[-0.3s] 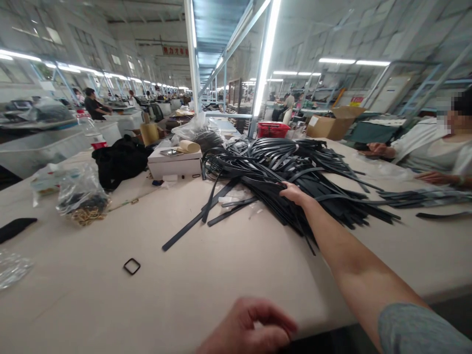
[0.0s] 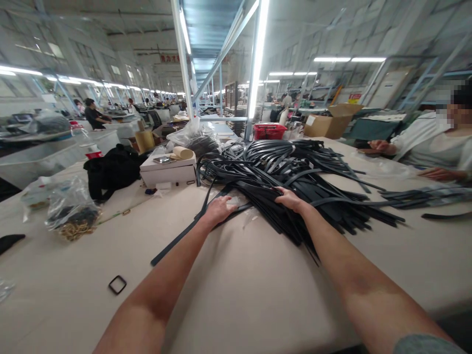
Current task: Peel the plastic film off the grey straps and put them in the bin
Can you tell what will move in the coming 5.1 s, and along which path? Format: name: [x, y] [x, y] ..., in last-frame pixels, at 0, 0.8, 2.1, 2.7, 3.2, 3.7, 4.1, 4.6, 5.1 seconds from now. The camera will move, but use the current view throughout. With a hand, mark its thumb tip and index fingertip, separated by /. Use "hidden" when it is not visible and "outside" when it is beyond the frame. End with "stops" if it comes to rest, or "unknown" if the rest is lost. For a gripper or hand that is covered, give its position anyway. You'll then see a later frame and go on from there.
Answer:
dark grey strap: [184, 232] [184, 232] [184, 232] [184, 232] [184, 232] [184, 232] [184, 232] [184, 232] [161, 248]
clear plastic film sleeve: hidden hidden hidden outside outside [204, 332] [202, 316] outside hidden
bunch of clear plastic sleeves: [237, 205] [231, 206] [215, 223] [220, 225] stops
left hand: [238, 207]/[233, 200] [227, 204]/[227, 205] [162, 218]/[169, 212] [179, 312]/[196, 292] [148, 256]/[148, 237] [86, 297]/[94, 278] outside/[204, 353] outside unknown
right hand: [277, 201]/[271, 189] [275, 203]/[270, 191] [270, 282]/[262, 266] outside [187, 313]/[168, 339] [208, 259]/[190, 272] [210, 251]/[191, 264] [186, 269]/[164, 296] [164, 255]/[157, 252]

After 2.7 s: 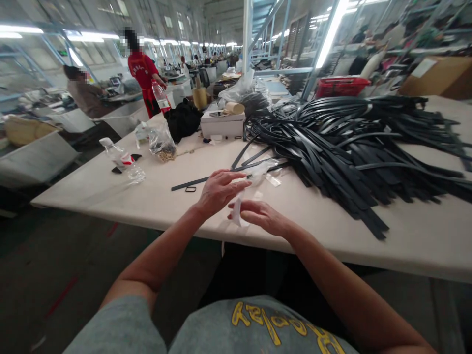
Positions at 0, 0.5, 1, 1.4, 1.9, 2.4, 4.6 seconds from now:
dark grey strap: [199, 181] [199, 181] [199, 181] [199, 181] [199, 181] [213, 174] [240, 238]
clear plastic film sleeve: [237, 209] [247, 218] [248, 212] [248, 203] [244, 221] [79, 257] [202, 243]
left hand: [240, 187]/[249, 184] [215, 171]/[214, 160] [186, 181]/[187, 175] [246, 223]/[246, 222] [249, 247]/[253, 252] outside [201, 240]/[205, 239]
right hand: [240, 213]/[230, 214] [244, 191]/[232, 201] [255, 179]/[243, 180] [256, 174]/[245, 174] [240, 179]/[228, 186] [221, 177]/[216, 175] [263, 253]/[275, 265]

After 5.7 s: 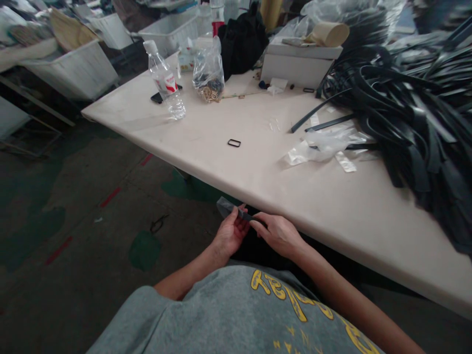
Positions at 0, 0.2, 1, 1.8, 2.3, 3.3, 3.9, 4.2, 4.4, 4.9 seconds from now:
dark grey strap: [247, 216] [263, 219] [242, 210] [258, 235] [260, 246] [259, 266] [237, 225] [231, 221] [232, 236] [208, 271]
clear plastic film sleeve: [226, 207] [220, 206] [218, 206] [221, 212] [223, 213] [226, 215] [230, 218] [228, 218] [225, 230] [189, 250]
left hand: [234, 207]/[238, 207] [230, 206]/[234, 206] [228, 205]/[232, 205] [218, 208]/[220, 208] unknown
right hand: [258, 221]/[258, 224] [277, 221]/[271, 210] [248, 216]/[244, 203] [294, 244]/[276, 248] [293, 261]/[278, 260] [250, 246]/[241, 246] [250, 236]/[242, 237] [238, 226]/[234, 229] [253, 240]/[250, 244] [293, 240]/[285, 243]

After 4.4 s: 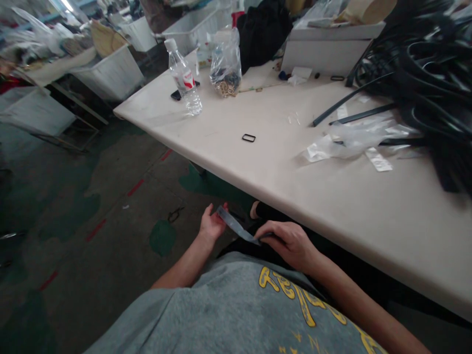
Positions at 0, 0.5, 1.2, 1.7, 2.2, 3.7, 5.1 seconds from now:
dark grey strap: [242, 231] [215, 260] [380, 272] outside hidden hidden hidden
clear plastic film sleeve: [235, 225] [198, 239] [362, 271] outside hidden hidden hidden
left hand: [212, 206]/[222, 205] [179, 181]/[183, 175] [331, 259]/[330, 264] outside [409, 341]/[413, 321] [345, 296]/[352, 287] outside
right hand: [262, 236]/[258, 240] [304, 240]/[296, 243] outside/[470, 246] unknown

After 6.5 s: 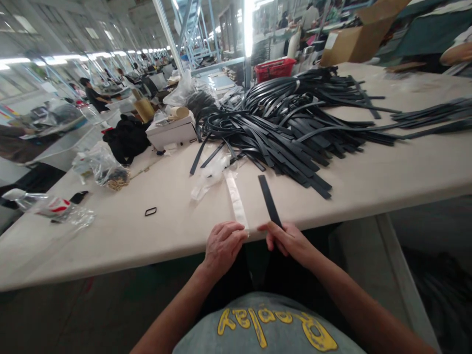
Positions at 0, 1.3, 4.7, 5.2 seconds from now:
dark grey strap: [273, 211] [291, 266] [349, 291] [361, 326]
clear plastic film sleeve: [236, 200] [244, 201] [296, 227] [308, 258]
left hand: [244, 236]/[247, 235] [260, 214]/[263, 221] outside [380, 310]/[380, 305]
right hand: [265, 223]/[260, 236] [296, 285]/[299, 307] unknown

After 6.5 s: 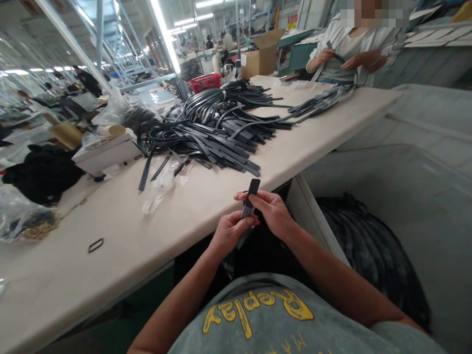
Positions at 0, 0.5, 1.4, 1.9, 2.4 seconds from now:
dark grey strap: [249, 208] [282, 227] [283, 240] [363, 158] [342, 182]
clear plastic film sleeve: [246, 216] [264, 256] [267, 277] [368, 173] [329, 195]
left hand: [254, 218]/[256, 222] [263, 248]/[266, 260] [269, 246]/[270, 251] [254, 238]/[252, 233] [256, 251]/[256, 247]
right hand: [248, 196]/[240, 199] [307, 186]/[297, 188] [308, 190]/[296, 193] [370, 147]/[364, 148] [353, 161]/[349, 164]

